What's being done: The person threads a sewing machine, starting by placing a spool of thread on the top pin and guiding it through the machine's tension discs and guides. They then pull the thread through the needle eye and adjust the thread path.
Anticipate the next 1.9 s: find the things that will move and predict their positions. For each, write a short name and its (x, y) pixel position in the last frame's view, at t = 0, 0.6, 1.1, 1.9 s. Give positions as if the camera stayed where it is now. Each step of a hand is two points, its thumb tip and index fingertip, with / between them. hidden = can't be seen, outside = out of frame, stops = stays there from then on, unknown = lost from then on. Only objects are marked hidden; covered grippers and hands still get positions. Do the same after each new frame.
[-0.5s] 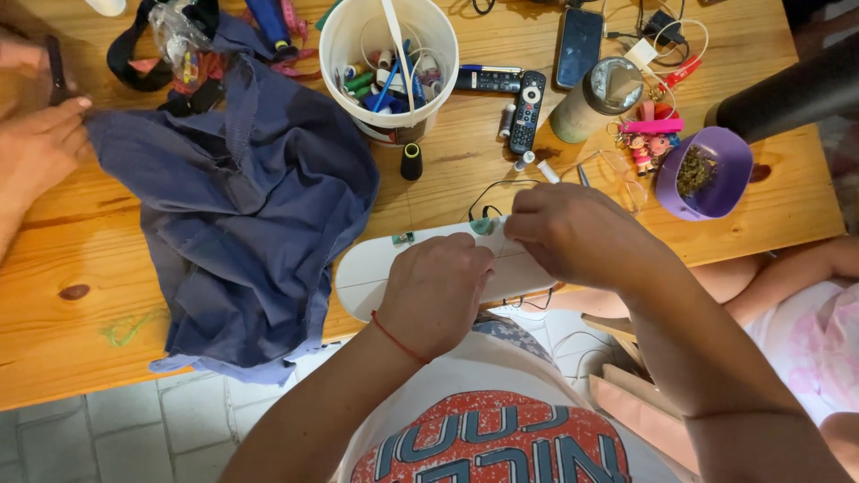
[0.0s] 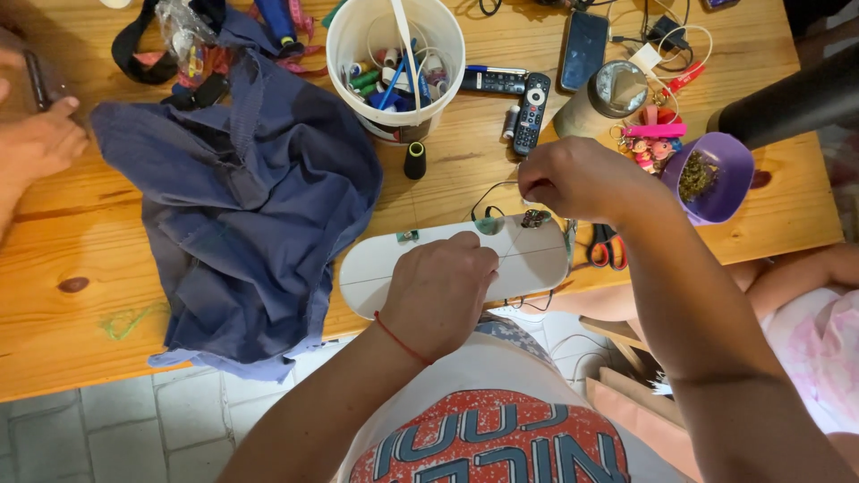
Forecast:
white sewing thread: (510, 221) (516, 241) (513, 235) (519, 241)
right hand: (531, 196)/(527, 195) (545, 241)/(544, 245) (510, 207)/(507, 206) (544, 241)/(539, 237)

